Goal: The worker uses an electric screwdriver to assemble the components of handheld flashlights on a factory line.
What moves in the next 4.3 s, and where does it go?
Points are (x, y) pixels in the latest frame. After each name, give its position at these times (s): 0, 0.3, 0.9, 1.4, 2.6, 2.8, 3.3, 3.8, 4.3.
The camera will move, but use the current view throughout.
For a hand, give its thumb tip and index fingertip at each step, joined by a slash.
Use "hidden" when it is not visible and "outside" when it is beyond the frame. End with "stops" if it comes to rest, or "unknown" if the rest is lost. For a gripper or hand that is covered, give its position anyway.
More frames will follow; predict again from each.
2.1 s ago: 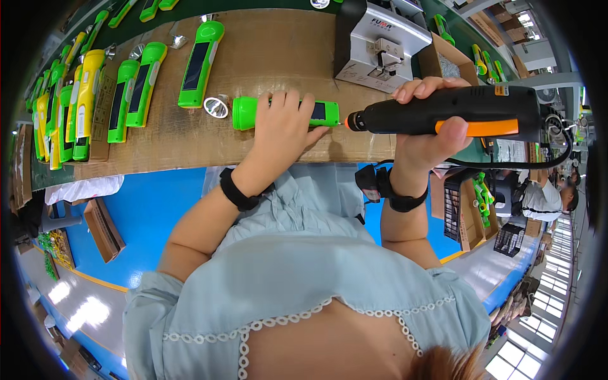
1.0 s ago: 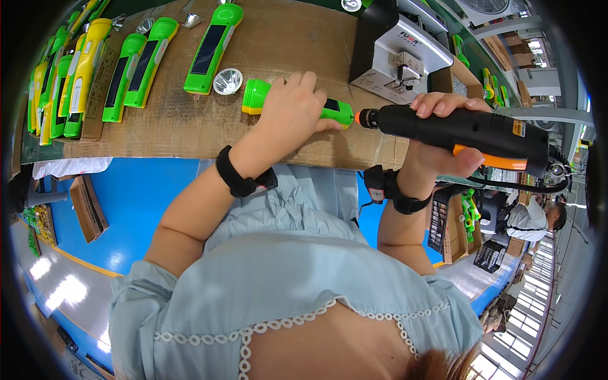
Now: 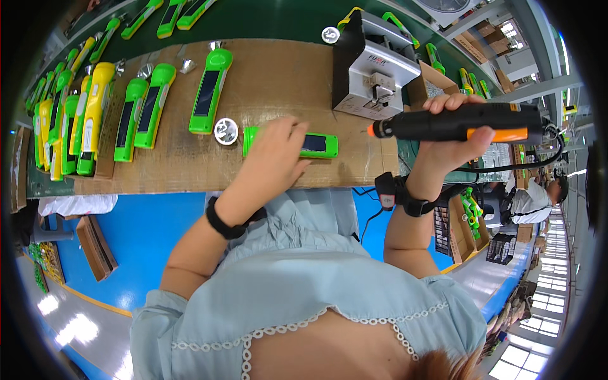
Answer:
black and orange electric screwdriver: (461, 124) (465, 80) (448, 113) (432, 114) (430, 119) (412, 111) (418, 113) (458, 76) (429, 127)
green and yellow solar flashlight: (291, 143) (285, 155) (292, 165) (293, 166) (291, 170) (292, 164) (292, 161) (299, 161) (298, 154)
left hand: (302, 161)/(304, 127) (270, 174)/(270, 145) (277, 180)/(272, 152) (277, 180)/(273, 154) (277, 183)/(275, 156) (277, 178)/(274, 151) (276, 176)/(273, 150) (285, 176)/(281, 146) (294, 170)/(289, 142)
right hand: (487, 131)/(466, 95) (465, 62)/(464, 59) (449, 116)/(432, 92) (421, 115)/(413, 96) (438, 131)/(417, 99) (396, 121)/(393, 96) (418, 123)/(407, 95) (457, 57)/(452, 54) (468, 155)/(414, 92)

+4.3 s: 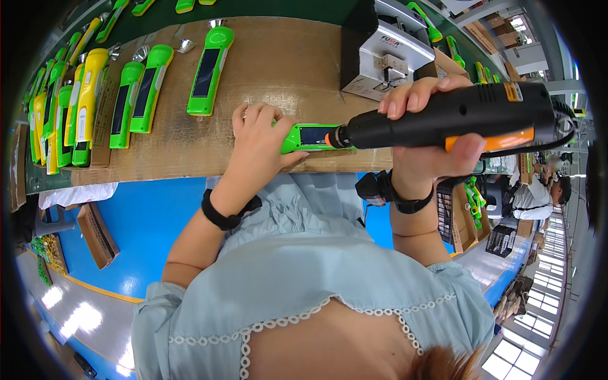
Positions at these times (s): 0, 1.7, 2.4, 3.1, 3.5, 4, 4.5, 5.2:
black and orange electric screwdriver: (451, 119) (472, 61) (407, 71) (364, 47) (523, 116) (491, 112) (474, 59) (451, 116)
green and yellow solar flashlight: (304, 137) (325, 140) (307, 142) (309, 134) (298, 87) outside stops
green and yellow solar flashlight: (208, 71) (208, 71) (208, 71) (208, 71) (208, 71) (203, 56) (277, 125) (301, 121)
left hand: (299, 154)/(294, 124) (286, 161)/(287, 128) (292, 155)/(292, 122) (284, 150)/(285, 120) (275, 128)/(257, 107) (264, 37)/(247, 25) (279, 149)/(283, 117) (315, 139)/(310, 109)
right hand: (491, 155)/(436, 79) (466, 50)/(461, 42) (386, 94)/(374, 49) (327, 74)/(322, 50) (534, 153)/(499, 81) (483, 115)/(480, 92) (467, 44)/(461, 41) (440, 126)/(436, 93)

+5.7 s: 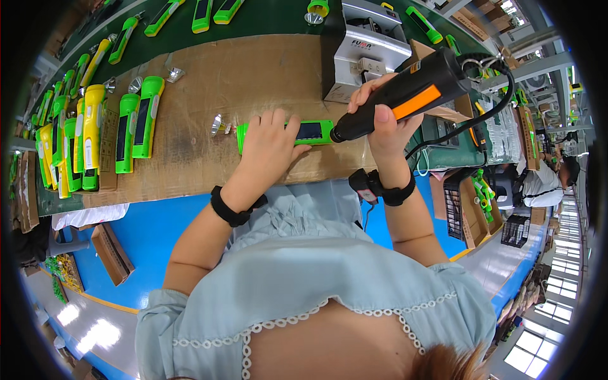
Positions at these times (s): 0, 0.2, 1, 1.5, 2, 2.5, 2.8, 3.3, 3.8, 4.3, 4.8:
black and orange electric screwdriver: (404, 96) (446, 105) (442, 72) (441, 45) (426, 91) (396, 94) (398, 93) (444, 45) (401, 74) (329, 66) (315, 56)
green and yellow solar flashlight: (286, 135) (286, 136) (287, 143) (286, 146) (286, 151) (287, 149) (285, 147) (289, 148) (287, 146) (287, 151) (289, 145)
left hand: (304, 150)/(295, 121) (304, 150)/(295, 123) (325, 156)/(327, 134) (322, 165)/(329, 142) (326, 167)/(329, 144) (324, 172)/(325, 143) (324, 163)/(327, 137) (328, 164)/(334, 137) (280, 161)/(273, 132) (283, 161)/(279, 130) (281, 156)/(276, 126)
right hand: (378, 106)/(380, 82) (448, 110)/(438, 76) (439, 57)/(429, 46) (432, 24)/(431, 26) (424, 88)/(406, 73) (369, 101)/(367, 85) (377, 104)/(372, 81) (435, 22)/(436, 26) (423, 60)/(386, 43) (312, 65)/(305, 51) (289, 75)/(291, 57)

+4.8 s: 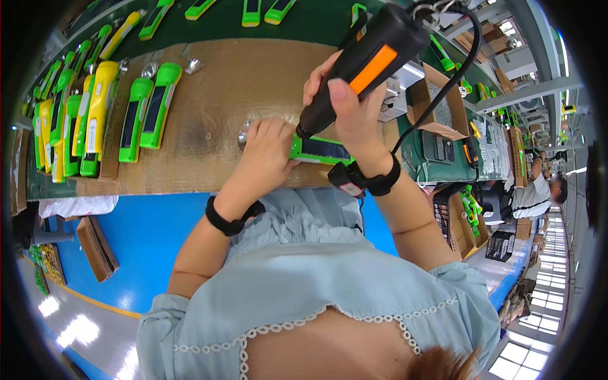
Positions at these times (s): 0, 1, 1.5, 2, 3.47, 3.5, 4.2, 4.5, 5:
black and orange electric screwdriver: (361, 70) (435, 114) (383, 103) (400, 106) (463, 116) (460, 114) (470, 114) (478, 91) (456, 80)
green and yellow solar flashlight: (309, 149) (318, 138) (297, 144) (308, 144) (330, 29) (333, 23) outside stops
green and yellow solar flashlight: (280, 9) (280, 9) (280, 9) (280, 9) (280, 9) (280, 9) (233, 63) (242, 115) (298, 154)
green and yellow solar flashlight: (251, 10) (251, 10) (251, 10) (251, 10) (251, 10) (251, 10) (222, 53) (198, 114) (198, 114)
left hand: (296, 160)/(295, 130) (298, 151)/(296, 123) (297, 152)/(296, 125) (291, 151)/(294, 125) (317, 58)/(292, 46) (319, 46)/(294, 37) (243, 76)/(216, 78) (249, 145)/(226, 129) (310, 172)/(313, 148)
right hand: (341, 83)/(334, 66) (447, 129)/(417, 87) (361, 116)/(361, 87) (385, 107)/(383, 87) (445, 125)/(447, 98) (442, 124)/(445, 99) (454, 111)/(457, 98) (477, 82)/(472, 72) (450, 66)/(442, 63)

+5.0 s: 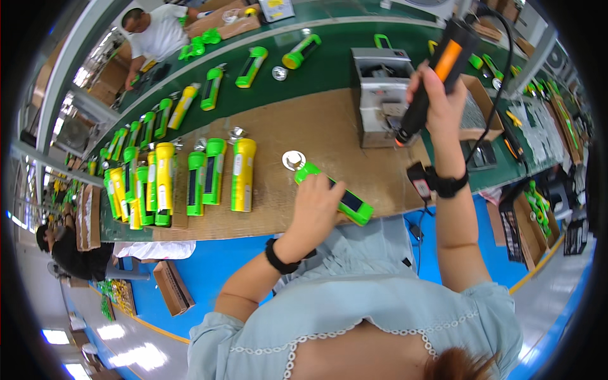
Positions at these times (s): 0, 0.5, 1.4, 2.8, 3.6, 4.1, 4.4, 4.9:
black and orange electric screwdriver: (437, 81) (439, 134) (437, 150) (431, 79) (430, 114) (409, 115) (411, 122) (447, 80)
green and yellow solar flashlight: (333, 194) (349, 178) (341, 183) (337, 187) (341, 189) (342, 186) (341, 186) (337, 185)
left hand: (344, 209)/(340, 187) (366, 187)/(356, 167) (361, 190)/(354, 165) (362, 194)/(354, 170) (362, 196)/(354, 171) (363, 195)/(354, 169) (363, 195)/(354, 170) (328, 199)/(322, 173)
right hand: (423, 70)/(419, 70) (445, 149)/(432, 105) (431, 165)/(428, 131) (416, 68)/(419, 71) (413, 120)/(409, 108) (384, 128)/(387, 115) (388, 135)/(395, 116) (431, 69)/(434, 65)

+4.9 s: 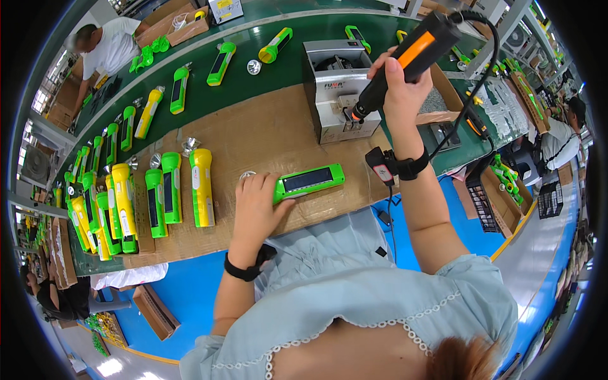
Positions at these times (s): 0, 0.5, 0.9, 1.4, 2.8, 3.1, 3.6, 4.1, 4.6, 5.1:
black and orange electric screwdriver: (407, 65) (382, 126) (352, 133) (345, 139) (337, 171) (335, 152) (410, 61) (387, 89) (332, 117) (321, 119)
green and yellow solar flashlight: (298, 184) (306, 178) (306, 178) (306, 177) (314, 191) (312, 190) (320, 191) (320, 191) (318, 194) (316, 195)
left hand: (291, 201)/(281, 175) (307, 191)/(297, 167) (306, 192)/(295, 168) (307, 189)/(293, 166) (314, 209)/(302, 184) stops
right hand: (390, 54)/(392, 50) (384, 139)/(359, 109) (331, 154)/(330, 121) (341, 165)/(327, 118) (336, 215)/(314, 157) (321, 195)/(308, 149) (390, 61)/(394, 48) (389, 91)/(363, 76) (312, 145)/(306, 119) (299, 153)/(297, 133)

